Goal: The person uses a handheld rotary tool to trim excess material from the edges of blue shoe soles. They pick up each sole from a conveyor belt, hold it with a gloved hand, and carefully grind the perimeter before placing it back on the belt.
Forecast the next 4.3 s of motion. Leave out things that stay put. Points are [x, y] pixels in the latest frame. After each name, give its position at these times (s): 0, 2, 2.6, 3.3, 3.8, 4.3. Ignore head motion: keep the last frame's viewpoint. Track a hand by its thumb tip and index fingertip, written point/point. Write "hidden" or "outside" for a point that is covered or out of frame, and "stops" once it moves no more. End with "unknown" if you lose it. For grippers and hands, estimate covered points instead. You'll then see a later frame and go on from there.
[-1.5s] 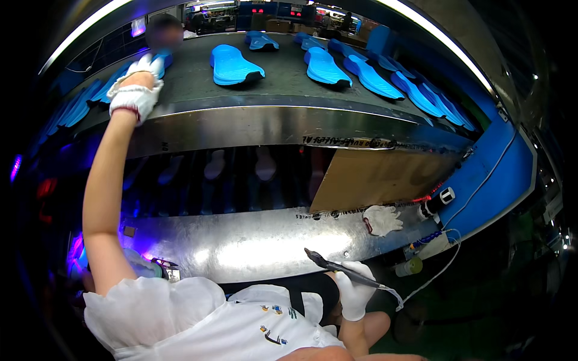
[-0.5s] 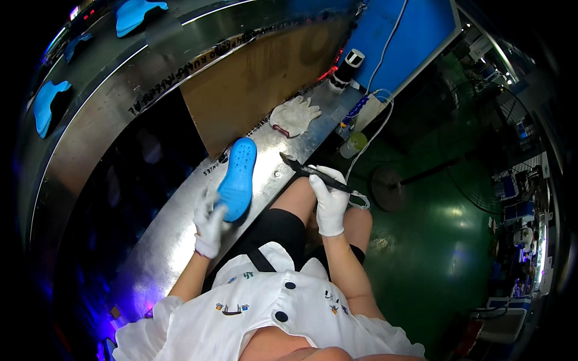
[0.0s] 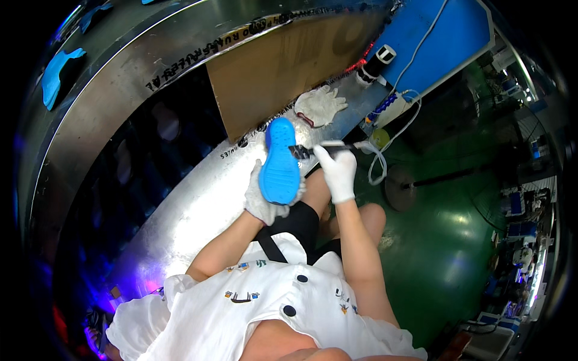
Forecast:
black handheld tool with hose: [323, 150] [297, 224] [302, 226] [340, 207] [308, 230] [323, 207]
blue shoe sole: [280, 162] [311, 177] [299, 166] [285, 156] [253, 160] hidden
left hand: [259, 162]/[295, 166] [284, 142]/[300, 153] [274, 135]/[291, 138] [263, 123]/[288, 147] [202, 160]/[265, 160] unknown
right hand: [316, 148]/[318, 149] [286, 233]/[280, 223] [305, 228]/[301, 218] [338, 209]/[331, 196] [294, 233]/[299, 223] [315, 215]/[322, 199]

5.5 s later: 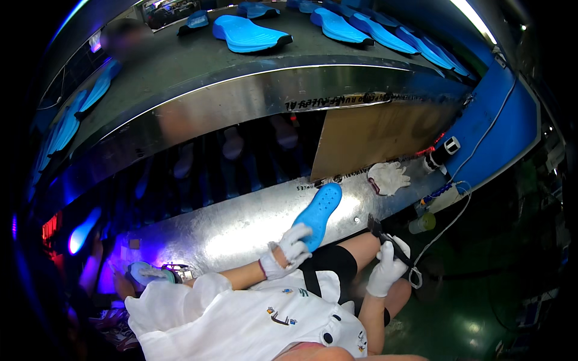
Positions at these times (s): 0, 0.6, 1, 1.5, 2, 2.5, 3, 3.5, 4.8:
black handheld tool with hose: [391, 244] [372, 224] [362, 234] [335, 243] [330, 254] [331, 258] [334, 257] [354, 259] [369, 257]
blue shoe sole: [317, 215] [327, 214] [333, 207] [335, 201] [329, 188] [329, 187] [354, 227] [355, 221] [210, 53]
left hand: [309, 254]/[306, 251] [307, 204]/[340, 220] [309, 202]/[342, 212] [302, 202]/[344, 212] [301, 189]/[350, 200] [303, 180]/[349, 196] [341, 187]/[351, 203] [354, 188]/[359, 198] [178, 72]/[265, 80]
right hand: [386, 244]/[393, 238] [369, 222]/[372, 220] [345, 233]/[352, 226] [331, 241]/[338, 234] [329, 247]/[331, 243] [322, 251]/[328, 248] [330, 262]/[330, 251] [351, 263]/[351, 254] [354, 263]/[366, 251]

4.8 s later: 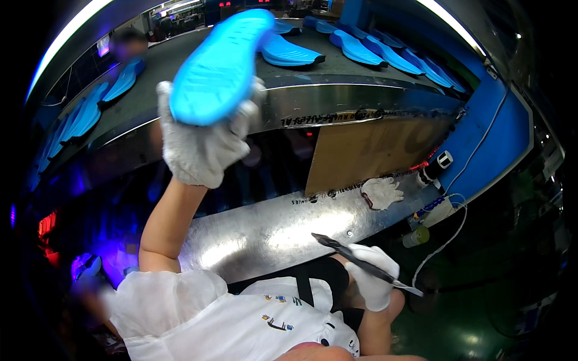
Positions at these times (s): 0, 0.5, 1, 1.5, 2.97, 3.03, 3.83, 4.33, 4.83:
black handheld tool with hose: [357, 259] [338, 252] [337, 251] [330, 236] [373, 225] [368, 222] [354, 239] [361, 250] [348, 279]
blue shoe sole: [219, 68] [223, 31] [223, 31] [223, 31] hidden hidden hidden hidden hidden
blue shoe sole: [123, 80] [121, 78] [125, 52] [229, 12] [338, 215] [336, 214] [355, 213] [357, 210] [370, 252]
left hand: [194, 84]/[267, 97] [101, 85]/[100, 71] [119, 56]/[117, 53] [223, 17]/[215, 15] [306, 218]/[314, 220] [307, 207]/[322, 218] [319, 211]/[353, 224] [322, 204]/[358, 218] [355, 221]/[361, 230]
right hand: [343, 265]/[353, 253] [328, 253]/[335, 244] [329, 254]/[334, 245] [323, 239]/[327, 231] [373, 224]/[370, 226] [365, 217]/[363, 221] [351, 239]/[354, 235] [342, 256]/[349, 250] [345, 279]/[343, 269]

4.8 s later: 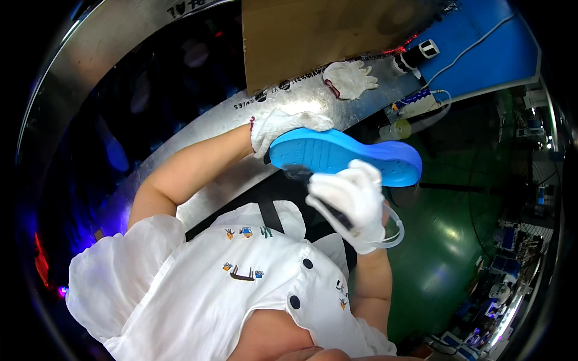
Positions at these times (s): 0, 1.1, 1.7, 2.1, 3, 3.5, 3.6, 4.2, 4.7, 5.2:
black handheld tool with hose: [321, 200] [371, 198] [336, 199] [335, 190] [359, 162] [313, 111] [297, 123] [342, 150] [305, 199] [279, 205]
blue shoe sole: [345, 157] [335, 123] [297, 106] hidden hidden hidden hidden hidden hidden hidden
blue shoe sole: hidden hidden hidden hidden [171, 83] [283, 117] [284, 119] [307, 129] [296, 112] [313, 126]
left hand: [321, 118]/[330, 126] [316, 76]/[319, 98] [230, 111]/[302, 102] unknown
right hand: [317, 200]/[312, 188] [372, 194]/[375, 181] [319, 199]/[336, 185] [329, 195]/[340, 181] [352, 160]/[358, 153] [301, 112]/[305, 113] [290, 123]/[294, 121] [315, 156]/[320, 150] [293, 188]/[301, 181] [277, 207]/[280, 197]

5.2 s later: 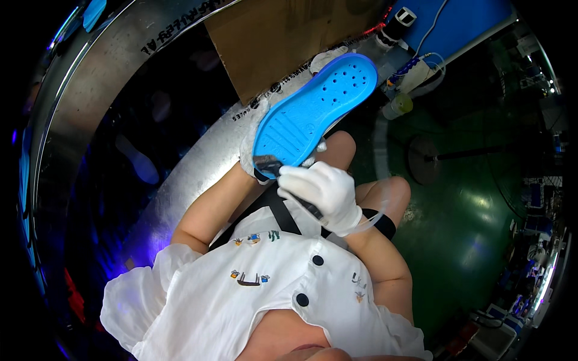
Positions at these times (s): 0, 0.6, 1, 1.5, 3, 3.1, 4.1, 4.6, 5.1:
black handheld tool with hose: [291, 187] [292, 190] [294, 183] [317, 169] [252, 141] [266, 143] [329, 144] [337, 142] [355, 131]
blue shoe sole: [312, 113] [311, 116] [316, 127] [311, 139] [383, 95] [382, 92] hidden hidden hidden
left hand: [260, 96]/[312, 100] [259, 95]/[308, 101] [255, 91]/[308, 102] [303, 99]/[320, 111] [305, 61]/[350, 82] [290, 60]/[343, 82] unknown
right hand: [290, 190]/[290, 178] [291, 192]/[290, 179] [291, 191]/[288, 180] [306, 184]/[305, 171] [250, 141]/[232, 117] [257, 141]/[241, 117] [320, 151]/[321, 137] [332, 149]/[335, 134] [352, 129]/[354, 124]

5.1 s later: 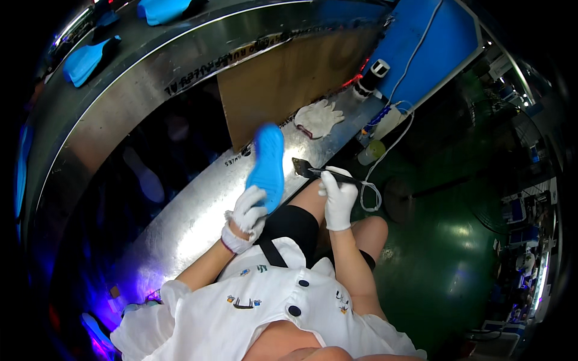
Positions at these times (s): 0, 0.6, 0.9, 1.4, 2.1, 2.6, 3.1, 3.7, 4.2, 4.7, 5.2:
black handheld tool with hose: [327, 174] [291, 202] [288, 203] [276, 228] [306, 198] [293, 220] [312, 217] [323, 223] [344, 222] [314, 217] [332, 200]
blue shoe sole: [266, 170] [275, 170] [280, 165] [277, 156] [282, 158] [305, 182] [301, 176] [293, 160] [212, 138] [69, 53] hidden
left hand: [260, 216]/[265, 209] [244, 173]/[276, 171] [251, 173]/[291, 174] [242, 166]/[286, 165] [238, 157]/[280, 159] [272, 158]/[285, 169] [267, 172]/[278, 150] [254, 149]/[281, 158] [143, 160]/[231, 144] unknown
right hand: [324, 172]/[326, 168] [283, 197]/[288, 191] [276, 202]/[281, 193] [278, 217]/[281, 210] [292, 205]/[295, 199] [283, 233]/[280, 222] [305, 226]/[301, 215] [319, 219]/[317, 209] [334, 228]/[341, 214] [306, 223]/[309, 209] [323, 201]/[327, 191]

